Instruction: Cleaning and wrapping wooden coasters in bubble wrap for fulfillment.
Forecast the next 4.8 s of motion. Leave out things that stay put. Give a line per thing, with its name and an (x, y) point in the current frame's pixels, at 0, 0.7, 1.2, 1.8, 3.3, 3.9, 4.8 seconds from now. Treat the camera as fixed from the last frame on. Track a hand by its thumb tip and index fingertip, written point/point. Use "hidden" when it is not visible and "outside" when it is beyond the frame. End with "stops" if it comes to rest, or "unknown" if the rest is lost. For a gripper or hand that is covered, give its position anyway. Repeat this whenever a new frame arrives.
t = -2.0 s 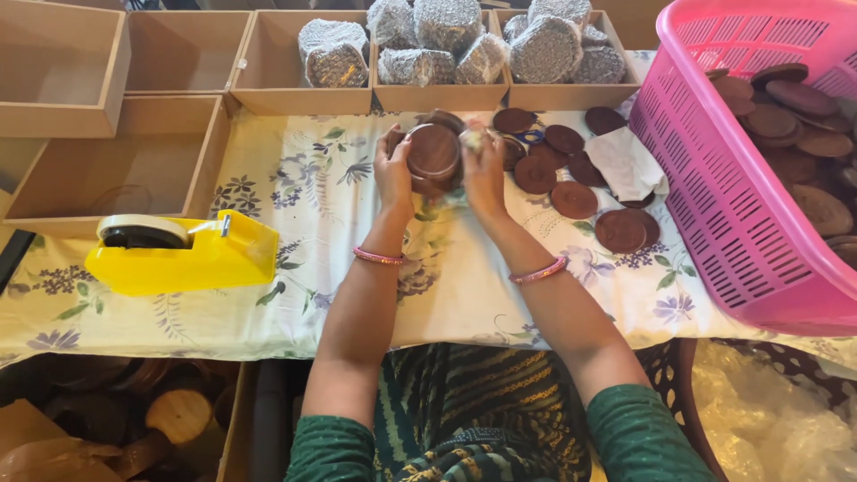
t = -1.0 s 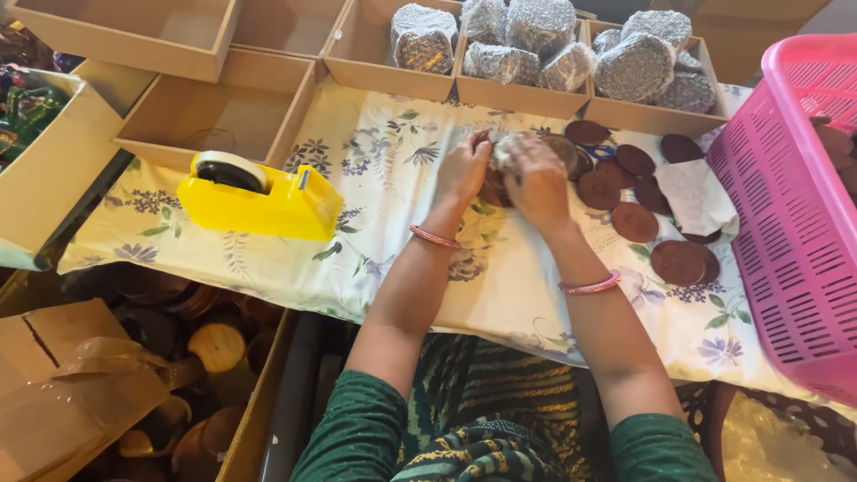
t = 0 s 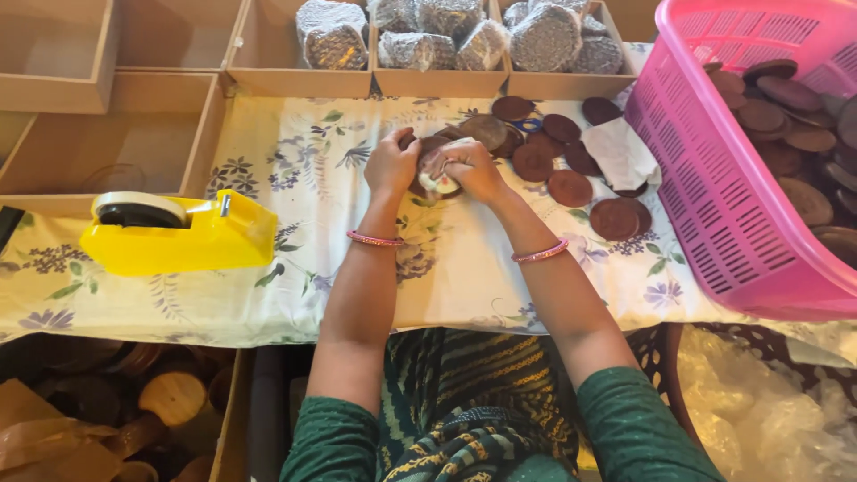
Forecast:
wooden coaster set in holder: (431, 169) (423, 154) (425, 146) stops
multicolored cleaning cloth: (441, 174) (594, 129) stops
bubble wrap sheet: hidden hidden hidden (715, 366) (696, 381) (452, 208) (428, 95)
left hand: (417, 136)/(409, 129) (401, 122)/(394, 123) (377, 136)/(358, 114) (724, 354)/(737, 337) (681, 325)/(674, 312) (489, 130)/(491, 123) (406, 112)/(376, 78)
right hand: (443, 174)/(436, 171) (531, 195)/(531, 177) (729, 343)/(741, 326) (729, 360)/(727, 356) (710, 351)/(705, 333) (506, 215)/(496, 194) (465, 138)/(468, 128)

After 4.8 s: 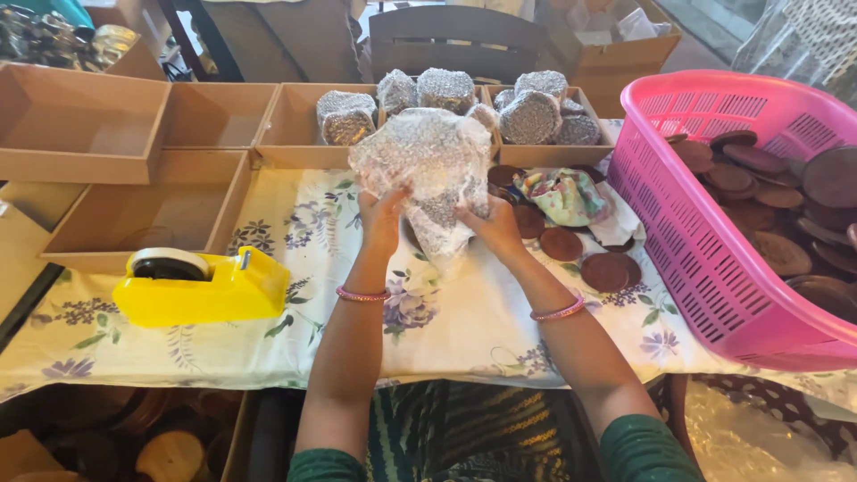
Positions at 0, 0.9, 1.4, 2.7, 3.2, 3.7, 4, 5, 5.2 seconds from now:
wooden coaster set in holder: (431, 221) (431, 221) (431, 221) (443, 233) (443, 207) (453, 202) (462, 186) (440, 235) (431, 236)
bubble wrap sheet: (426, 174) (443, 195) (460, 195) (443, 220) (444, 199) (449, 198) (460, 185) (448, 243) (455, 235)
left hand: (406, 188)/(381, 161) (473, 235)/(459, 217) (433, 212)/(420, 212) (435, 275)/(404, 199) (434, 244)/(415, 193) (442, 229)/(407, 207) (446, 206)/(416, 180) (380, 188)/(370, 185) (410, 220)/(409, 213)
right hand: (458, 209)/(461, 200) (486, 194)/(487, 204) (506, 192)/(519, 198) (464, 208)/(475, 180) (463, 251)/(484, 169) (474, 223)/(493, 173) (473, 211)/(503, 165) (516, 193)/(511, 172) (443, 236)/(440, 227)

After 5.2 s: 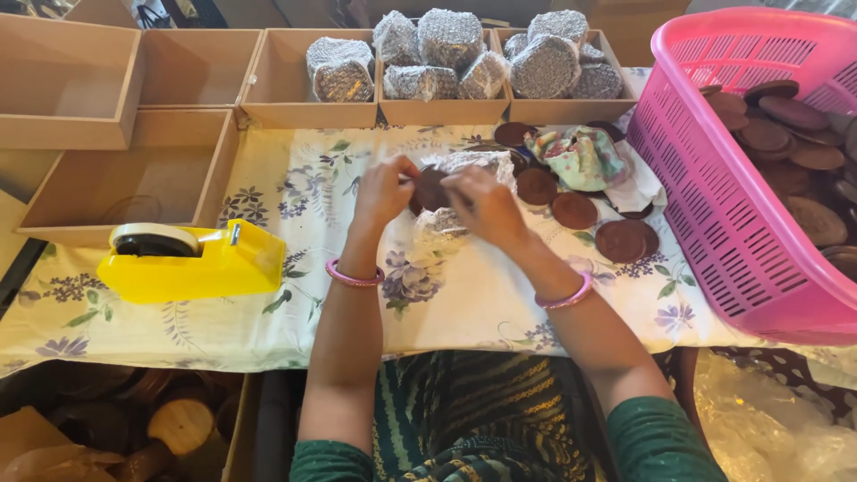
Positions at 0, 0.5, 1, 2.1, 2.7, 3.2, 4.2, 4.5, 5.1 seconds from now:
wooden coaster set in holder: (437, 193) (442, 195) (444, 199) (452, 197) (438, 200) (444, 206) (459, 204) (455, 209) (458, 216)
bubble wrap sheet: (462, 191) (458, 203) (454, 204) (449, 209) (446, 207) (450, 206) (463, 198) (445, 209) (444, 209)
left hand: (413, 175)/(412, 168) (407, 196)/(422, 171) (402, 195)/(413, 169) (460, 223)/(438, 168) (417, 184)/(381, 147) (430, 187)/(413, 195) (450, 207)/(452, 200) (448, 207)/(452, 199) (449, 205)/(456, 188)
right hand: (450, 193)/(447, 183) (438, 233)/(453, 163) (440, 236)/(446, 173) (470, 175)/(464, 163) (449, 216)/(450, 208) (441, 240)/(439, 210) (512, 166)/(504, 162) (463, 184)/(461, 180) (463, 186)/(481, 174)

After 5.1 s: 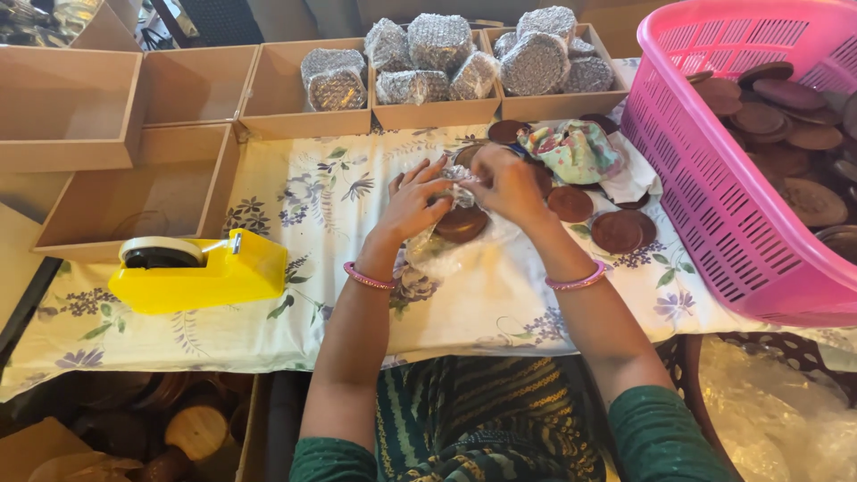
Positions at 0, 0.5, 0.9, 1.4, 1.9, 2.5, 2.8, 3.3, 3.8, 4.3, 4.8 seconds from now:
wooden coaster set in holder: (458, 214) (442, 201) (435, 200) (431, 216) (430, 221) (428, 220) (430, 219) (427, 219) (433, 217) stops
left hand: (449, 204)/(456, 187) (438, 198)/(426, 175) (436, 189)/(411, 171) (444, 201)/(385, 176) (433, 173)/(416, 191) (421, 171)/(429, 184) (416, 207)/(430, 196) (437, 213)/(429, 202) (441, 231)/(428, 218) (442, 229)/(427, 217) (436, 207)/(434, 205)
right hand: (461, 184)/(478, 171) (467, 217)/(459, 160) (476, 198)/(475, 179) (445, 190)/(450, 173) (448, 212)/(459, 200) (440, 212)/(447, 203) (461, 207)/(459, 200) (458, 231)/(462, 219) (460, 205)/(469, 197) (464, 200)/(474, 195) (441, 215)/(451, 202)

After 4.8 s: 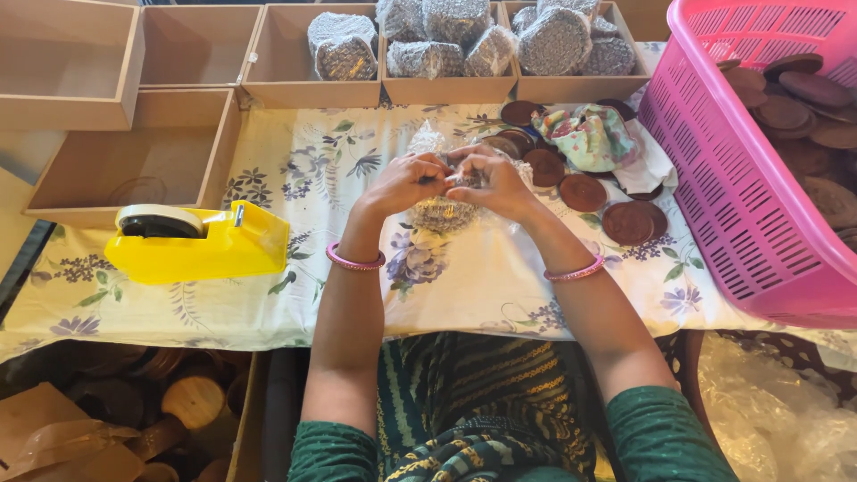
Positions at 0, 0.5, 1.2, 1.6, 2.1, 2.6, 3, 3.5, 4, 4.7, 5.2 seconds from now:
bubble wrap sheet: (445, 193) (447, 193) (458, 186) (462, 187) (461, 182) (458, 181) (460, 181) (450, 185) stops
left hand: (446, 186)/(444, 184) (456, 199)/(443, 190) (463, 196)/(450, 180) (462, 192)/(454, 177) (461, 192)/(452, 176) (460, 193)/(455, 182) (460, 193)/(455, 182) (452, 189)/(449, 173) (463, 183)/(445, 176) (459, 187)/(449, 165) (462, 188)/(455, 174)
right hand: (451, 195)/(463, 182) (465, 191)/(479, 187) (517, 213)/(523, 187) (511, 187)/(525, 172) (530, 149)/(520, 149) (499, 161)/(498, 127) (497, 208)/(513, 193) (456, 173)/(461, 166) (494, 139)/(489, 123) (464, 178)/(462, 161) (492, 161)/(498, 158)

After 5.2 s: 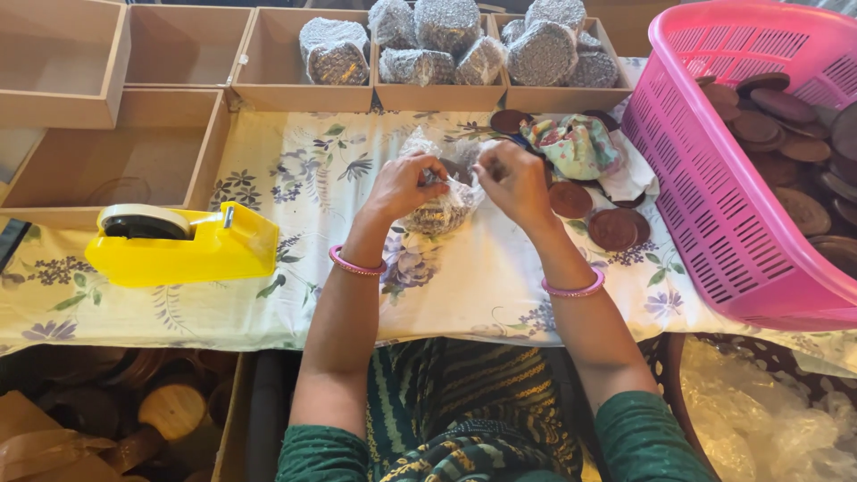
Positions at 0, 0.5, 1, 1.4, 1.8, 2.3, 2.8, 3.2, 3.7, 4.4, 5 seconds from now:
wooden coaster set in holder: (434, 201) (429, 201) (428, 201) (429, 202) (431, 201) (435, 195) (448, 196) (446, 198) (439, 182) (435, 186) (427, 191)
bubble wrap sheet: (441, 191) (431, 190) (429, 191) (430, 191) (431, 191) (438, 185) (451, 179) (449, 189) (440, 173) (436, 173) (428, 180)
left hand: (449, 192)/(442, 178) (434, 176)/(435, 176) (430, 176)/(433, 162) (421, 159)/(419, 144) (444, 186)/(431, 169) (443, 191)/(393, 126) (451, 199)/(421, 115) (457, 191)/(410, 127) (444, 177)/(405, 111) (440, 179)/(410, 108) (434, 176)/(412, 144)
right hand: (478, 167)/(485, 164) (443, 183)/(451, 175) (451, 187)/(453, 174) (438, 198)/(440, 170) (439, 199)/(438, 164) (477, 155)/(489, 146) (486, 150)/(493, 130) (483, 156)/(487, 141) (454, 128)/(444, 122) (447, 114)/(449, 115) (422, 133)/(422, 125)

